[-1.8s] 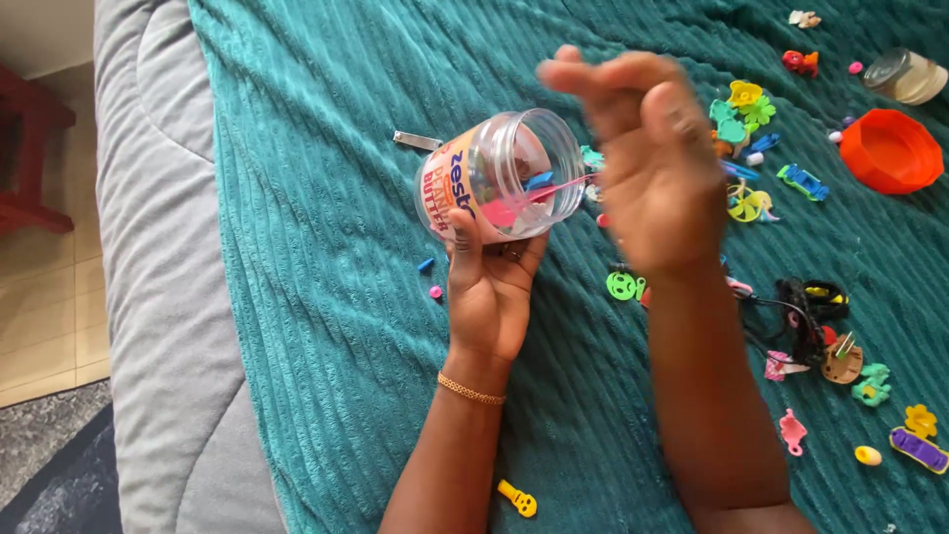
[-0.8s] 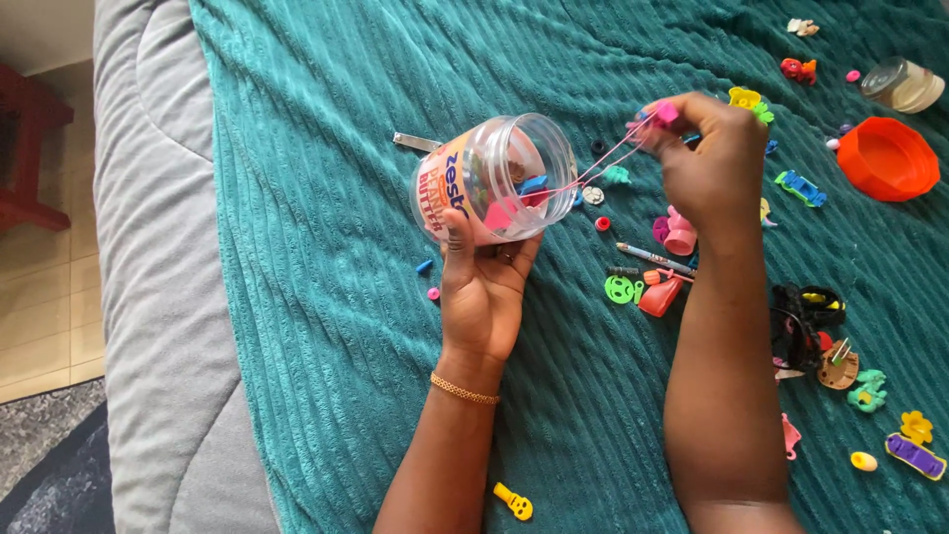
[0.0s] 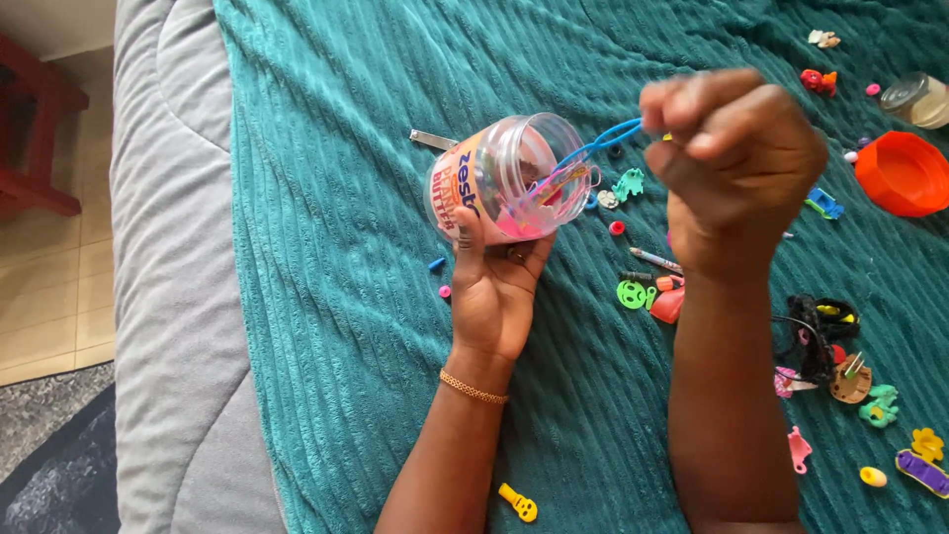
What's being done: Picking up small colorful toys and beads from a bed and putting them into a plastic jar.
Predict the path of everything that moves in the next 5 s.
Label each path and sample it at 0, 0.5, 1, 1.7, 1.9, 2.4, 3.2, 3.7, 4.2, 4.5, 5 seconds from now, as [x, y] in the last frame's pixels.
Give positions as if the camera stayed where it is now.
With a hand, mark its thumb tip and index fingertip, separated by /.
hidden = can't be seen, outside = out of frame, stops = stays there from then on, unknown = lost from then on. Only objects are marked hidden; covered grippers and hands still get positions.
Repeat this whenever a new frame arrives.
long blue plastic toy with pink string: [611, 136] [581, 235] [578, 230] [654, 108] [584, 144] [553, 188] [538, 151] [546, 153] [540, 150] [543, 148] [568, 164]
magenta plastic stick toy: hidden [603, 270] [606, 279] [597, 228] [597, 228] [597, 228] [597, 228] [652, 128] [541, 187] [543, 184] [561, 201]
right hand: [648, 153]/[706, 147] [570, 170]/[568, 166] [571, 226]/[578, 202] [662, 101]/[689, 92] [572, 140]/[604, 137] [604, 176]/[595, 153] [597, 157]/[632, 151] [617, 147]/[624, 151] [610, 186]/[619, 133] [603, 207]/[613, 178] [648, 187]/[639, 170]

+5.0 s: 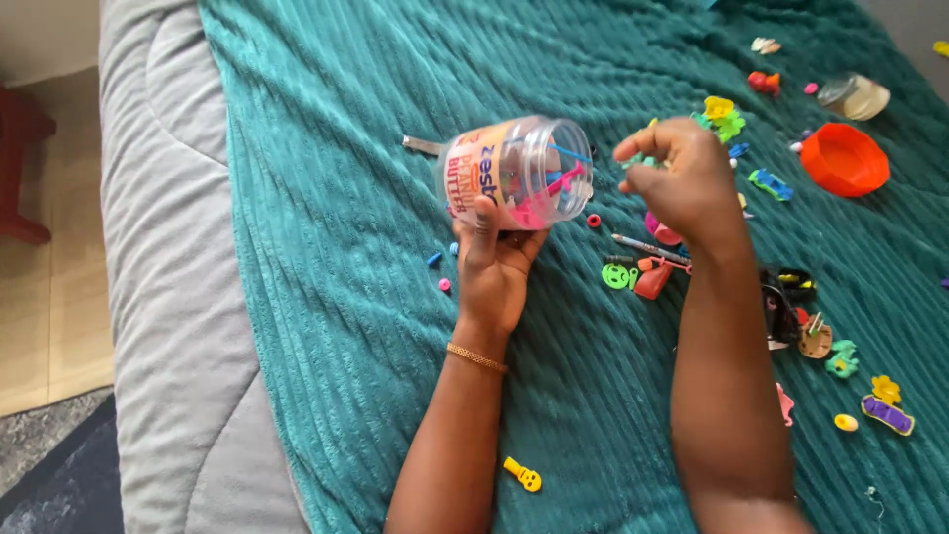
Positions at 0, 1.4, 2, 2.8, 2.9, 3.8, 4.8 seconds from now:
clear plastic peanut butter jar: [515, 174] [596, 195] [594, 186] [552, 163] [553, 163] [567, 169] [554, 160]
long blue plastic toy with pink string: [564, 151] [643, 177] [642, 164] [581, 122] [582, 122] [605, 129] [590, 117]
magenta plastic stick toy: [560, 182] [627, 210] [630, 192] [568, 163] [570, 162] [588, 159] [572, 154]
coral red plastic toy: [652, 279] [683, 183] hidden hidden hidden hidden hidden
green round face toy: [617, 274] [617, 274] [617, 274] [687, 194] [705, 190] hidden [684, 224]
light blue pencil: [651, 249] [651, 249] [651, 249] [651, 249] [651, 249] [748, 147] [663, 165]
left hand: [474, 204]/[488, 180] [553, 198]/[554, 181] [553, 195]/[551, 180] [504, 192]/[523, 167] [505, 191]/[522, 168] [522, 193]/[530, 172] [503, 195]/[513, 162]
right hand: [633, 171]/[624, 156] [688, 203]/[686, 169] [733, 156]/[729, 120] [647, 193]/[651, 165] [671, 180]/[672, 164] [798, 152]/[817, 139] [686, 167]/[708, 151]

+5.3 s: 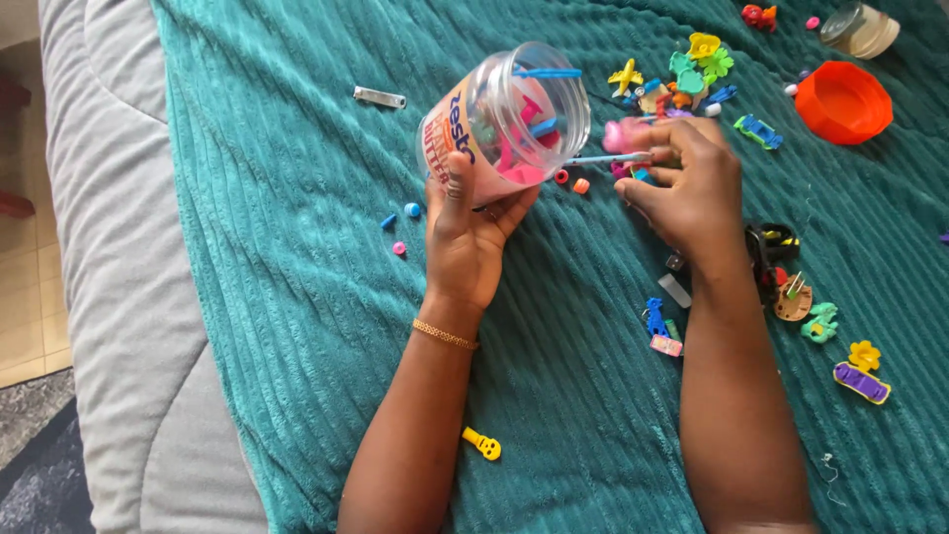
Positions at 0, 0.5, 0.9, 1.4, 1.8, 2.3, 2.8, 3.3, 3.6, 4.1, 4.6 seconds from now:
clear plastic peanut butter jar: [504, 125] [519, 123] [540, 131] [534, 141] [435, 99] [452, 98] [478, 108] [511, 115] [534, 123] [463, 93] [481, 101]
long blue plastic toy with pink string: [547, 74] [562, 72] [596, 87] [586, 101] [461, 34] [481, 42] [521, 53] [574, 74] [533, 57] [467, 28] [494, 40]
green round face toy: [664, 158] [681, 125] [703, 98] [584, 137] [480, 81] [499, 85] [525, 92] [562, 104] [541, 87] [506, 60] [491, 94]
light blue pencil: [608, 159] [637, 120] [622, 119] [609, 120] [596, 121] stops
yellow skull stick toy: [482, 444] [482, 444] [482, 444] [482, 444] [471, 440] [748, 121] [647, 155] [665, 137] [631, 117] hidden hidden
yellow-green wheel toy: [677, 141] [677, 141] [677, 141] [677, 141] [677, 141] [677, 141] [679, 99] [699, 68] [655, 50] [497, 52] hidden
purple flower hair tie: [685, 113] [685, 113] [685, 113] [685, 113] [685, 113] [685, 113] [685, 113] [685, 113] [685, 113] [685, 113] [632, 134]
left hand: [447, 162]/[468, 129] [464, 160]/[482, 129] [491, 161]/[495, 138] [495, 168]/[492, 148] [384, 156]/[396, 108] [396, 149]/[414, 107] [430, 147]/[437, 112] [475, 153]/[467, 120] [500, 158]/[496, 124] [418, 148]/[457, 108] [425, 148]/[467, 115]
right hand: [617, 187]/[639, 139] [697, 121]/[714, 97] [754, 106]/[721, 64] [557, 220]/[617, 95] [478, 457]/[488, 417] [723, 125]/[717, 108] [640, 122]/[655, 92] [672, 110]/[674, 88] [623, 107]/[623, 89] [654, 128]/[662, 88] [605, 170]/[618, 127]

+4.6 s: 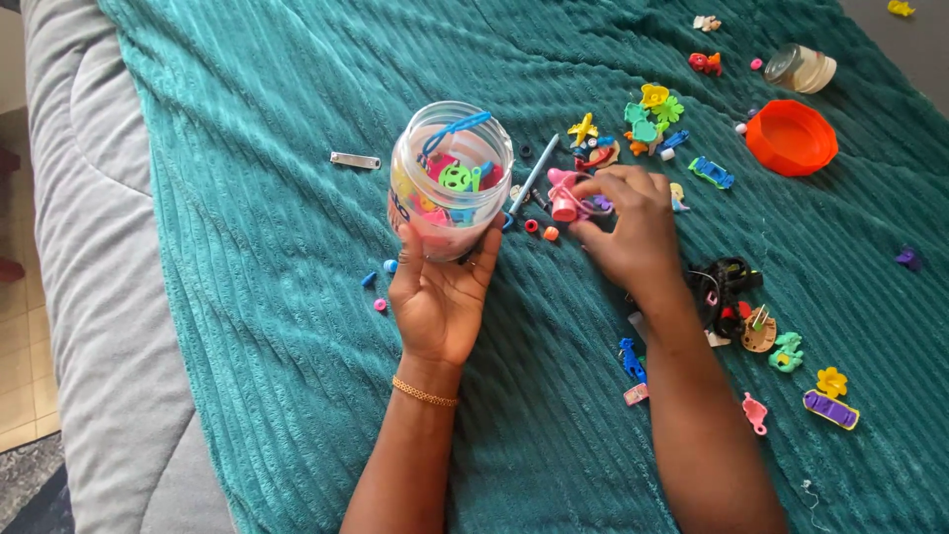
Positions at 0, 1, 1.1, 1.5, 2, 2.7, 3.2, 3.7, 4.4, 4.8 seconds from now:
clear plastic peanut butter jar: [451, 179] [504, 192] [499, 195] [494, 192] [490, 190] [506, 197] [496, 191] [497, 189] [450, 185] [472, 191]
long blue plastic toy with pink string: [458, 126] [546, 150] [543, 150] [526, 152] [507, 149] [550, 161] [544, 157] [537, 152] [477, 141] [486, 145]
green round face toy: [458, 178] [513, 197] [514, 197] [517, 197] [512, 193] [529, 205] [532, 197] [531, 199] [480, 184] [487, 186]
purple flower hair tie: [596, 202] [608, 152] [558, 166] [549, 159] [541, 152] [581, 157] [522, 99] [469, 219] hidden hidden
pink plastic figure toy: [564, 197] hidden hidden hidden hidden [636, 179] [511, 171] [508, 167] [454, 162] hidden
left hand: [399, 230]/[438, 190] [461, 233]/[461, 205] [463, 235]/[460, 207] [452, 227]/[455, 198] [436, 228]/[456, 201] [467, 231]/[466, 203] [440, 228]/[473, 202] [440, 228]/[483, 201] [397, 233]/[433, 195] [429, 231]/[443, 199]
right hand: [576, 228]/[584, 188] [652, 177]/[652, 153] [581, 205]/[588, 168] [547, 238]/[566, 135] [573, 210]/[570, 158] [652, 162]/[652, 136] [582, 195]/[587, 162] [567, 229]/[535, 185] [552, 215]/[555, 171] [521, 238]/[487, 182]

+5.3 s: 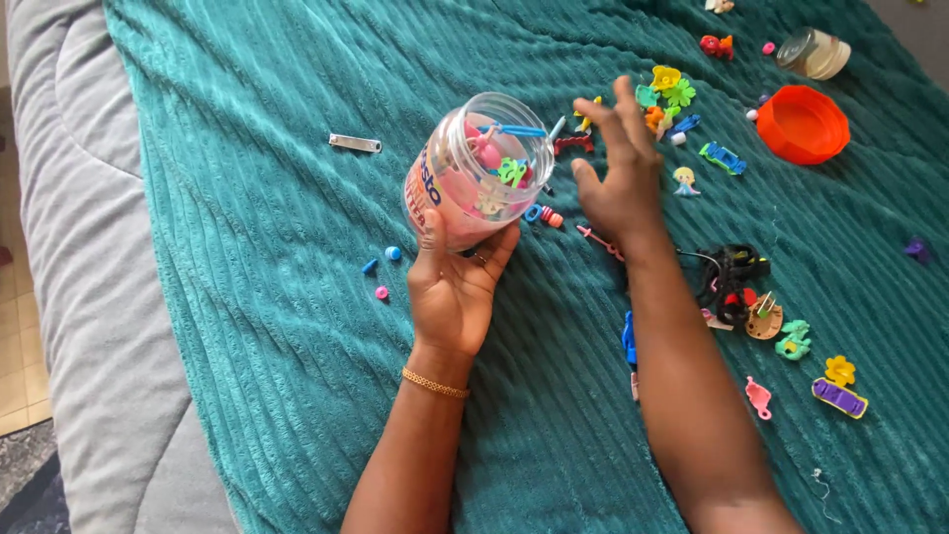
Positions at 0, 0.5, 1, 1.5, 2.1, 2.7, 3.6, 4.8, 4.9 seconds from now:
long blue plastic toy with pink string: [515, 131] [531, 133] [518, 126] [509, 119] [527, 125] [536, 136] [528, 139] [522, 130] [521, 130]
yellow toy airplane: [589, 114] [639, 97] hidden hidden hidden hidden hidden hidden hidden
bunch of green and teal toys: [666, 95] [666, 95] [666, 95] [666, 95] [666, 95] [605, 167] [603, 161] [517, 176] [507, 183]
right hand: [577, 162]/[582, 104] [652, 113]/[660, 92] [606, 124]/[604, 98] [597, 124]/[592, 113] [638, 127]/[687, 73] [582, 170]/[587, 154] [617, 173]/[608, 132] [575, 177]/[584, 121] [616, 161]/[628, 116]

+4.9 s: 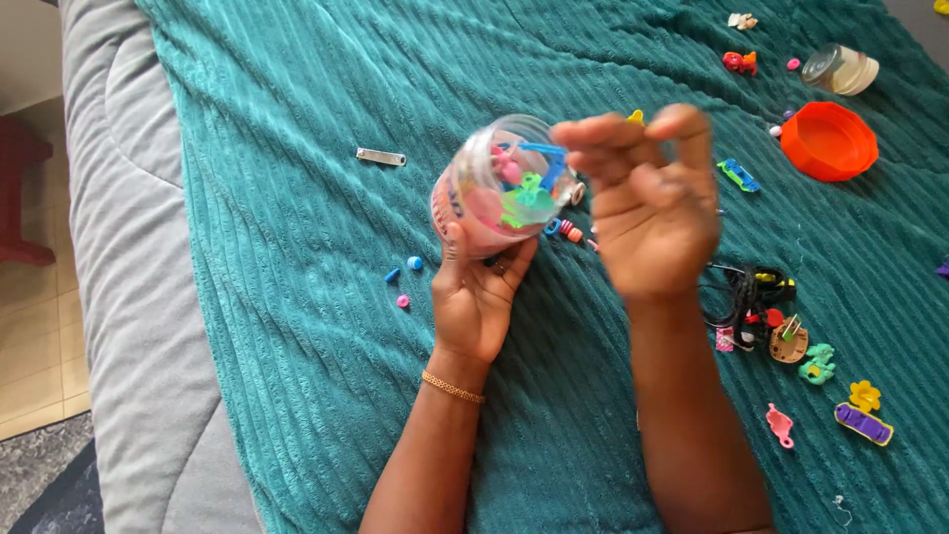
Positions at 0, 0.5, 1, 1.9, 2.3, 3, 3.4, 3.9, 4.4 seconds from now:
clear plastic peanut butter jar: [501, 185] [476, 181] [490, 185] [492, 183] [496, 184] [504, 186] [497, 187] [503, 192] [514, 203]
long blue plastic toy with pink string: [540, 148] [497, 137] [519, 143] [522, 142] [525, 143] [539, 149] [531, 150] [539, 155] hidden
bunch of green and teal toys: [526, 202] [476, 189] [490, 195] [487, 194] [491, 194] [505, 201] [500, 202] [498, 212] hidden
yellow flower-shaped toy: [636, 117] [636, 117] [636, 117] [636, 117] [636, 117] [636, 117] [592, 140] [578, 121] hidden
small orange animal figure: [682, 132] [682, 132] [564, 199] [600, 176] [616, 166] [535, 197] [527, 198] [534, 211] hidden
left hand: [453, 226]/[479, 195] [424, 229]/[464, 194] [439, 231]/[478, 202] [440, 229]/[480, 202] [440, 229]/[482, 203] [450, 226]/[467, 195] [444, 229]/[468, 199] [444, 232]/[472, 204] [460, 230]/[480, 205]
right hand: [633, 180]/[643, 137] [597, 232]/[604, 197] [557, 213]/[558, 191] [565, 192]/[573, 166] [635, 134]/[620, 128] [605, 158]/[615, 127] [605, 175]/[607, 141] [625, 131]/[625, 94] [529, 210]/[528, 191]

